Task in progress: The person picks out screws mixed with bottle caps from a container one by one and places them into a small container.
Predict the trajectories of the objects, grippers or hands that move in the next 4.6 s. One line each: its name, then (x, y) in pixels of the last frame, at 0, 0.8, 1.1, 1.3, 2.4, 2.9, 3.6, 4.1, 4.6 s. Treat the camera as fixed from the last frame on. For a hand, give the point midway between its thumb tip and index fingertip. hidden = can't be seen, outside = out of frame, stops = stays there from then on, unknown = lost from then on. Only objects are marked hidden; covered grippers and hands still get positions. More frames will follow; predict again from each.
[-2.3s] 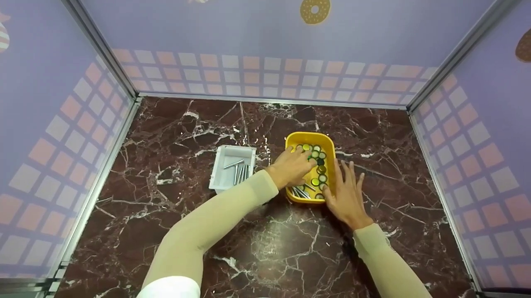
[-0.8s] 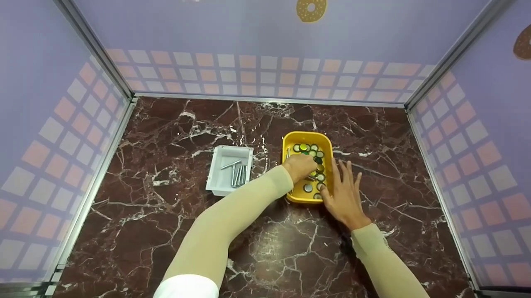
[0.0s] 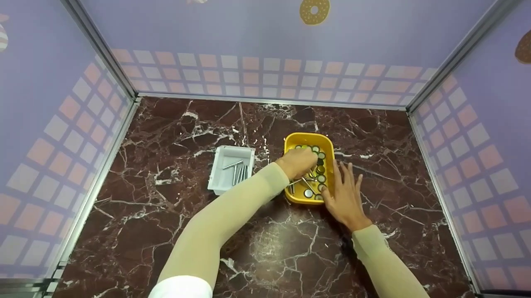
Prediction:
long silver screw: (310, 173) (302, 163) (298, 159) (292, 154) (261, 149) (246, 151) (234, 154) (233, 156) (235, 162)
left hand: (305, 165) (304, 161) (298, 155) (294, 149) (262, 139) (248, 144) (234, 150) (235, 155) (235, 157)

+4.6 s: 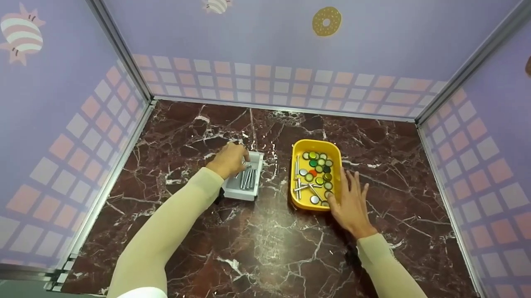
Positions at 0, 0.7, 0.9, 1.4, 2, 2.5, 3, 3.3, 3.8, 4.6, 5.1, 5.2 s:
long silver screw: (244, 165) hidden hidden hidden hidden hidden hidden hidden (245, 178) stops
left hand: (244, 160) (246, 152) (247, 151) (253, 147) (265, 146) (280, 150) (293, 157) (301, 162) (315, 172) (318, 179) (314, 180) (314, 180)

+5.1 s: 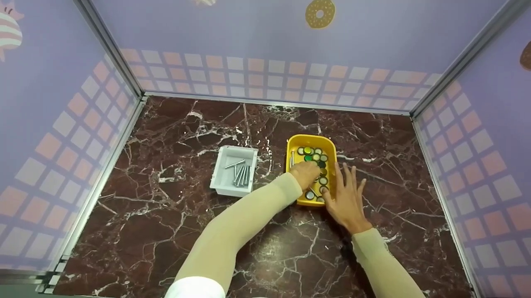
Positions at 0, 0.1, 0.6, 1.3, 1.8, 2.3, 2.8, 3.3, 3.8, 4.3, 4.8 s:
long silver screw: hidden hidden (313, 177) (309, 173) (303, 166) (299, 164) (292, 159) (278, 157) (262, 156) (249, 157) (242, 157)
left hand: (309, 175) (309, 176) (306, 176) (300, 173) (300, 168) (299, 161) (292, 156) (278, 153) (264, 151) (250, 151) (243, 153)

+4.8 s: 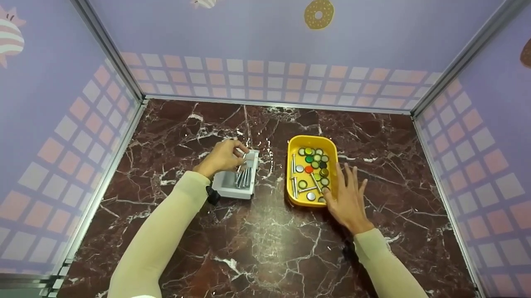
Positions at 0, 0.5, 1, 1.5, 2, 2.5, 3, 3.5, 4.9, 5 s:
long silver screw: (243, 159) (241, 160) (242, 163) (238, 174) stops
left hand: (244, 155) (240, 156) (241, 158) (240, 156) (246, 149) (257, 146) (279, 148) (299, 158) (320, 179) (320, 179)

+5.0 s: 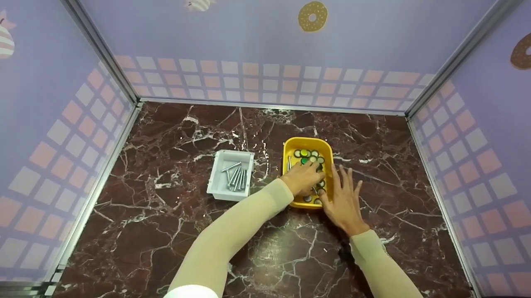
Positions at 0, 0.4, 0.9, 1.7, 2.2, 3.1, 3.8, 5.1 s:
long silver screw: hidden (315, 189) (316, 188) (314, 180) (310, 175) (298, 168) (277, 161) (241, 160)
left hand: (315, 181) (311, 181) (309, 181) (308, 178) (307, 171) (295, 166) (276, 159) (242, 157)

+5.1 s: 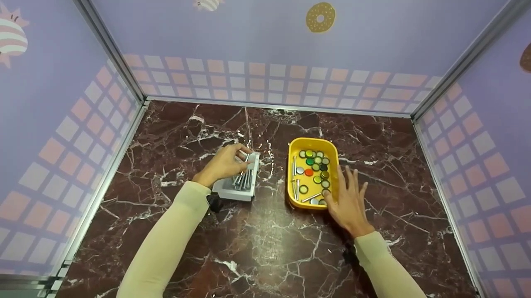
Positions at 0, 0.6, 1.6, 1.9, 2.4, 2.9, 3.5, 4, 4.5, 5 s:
long silver screw: (246, 160) (241, 164) (240, 166) hidden hidden hidden (229, 178) stops
left hand: (248, 157) (238, 163) (233, 161) (237, 158) (259, 154) (290, 162) (305, 178) (307, 186) (311, 179) (308, 177)

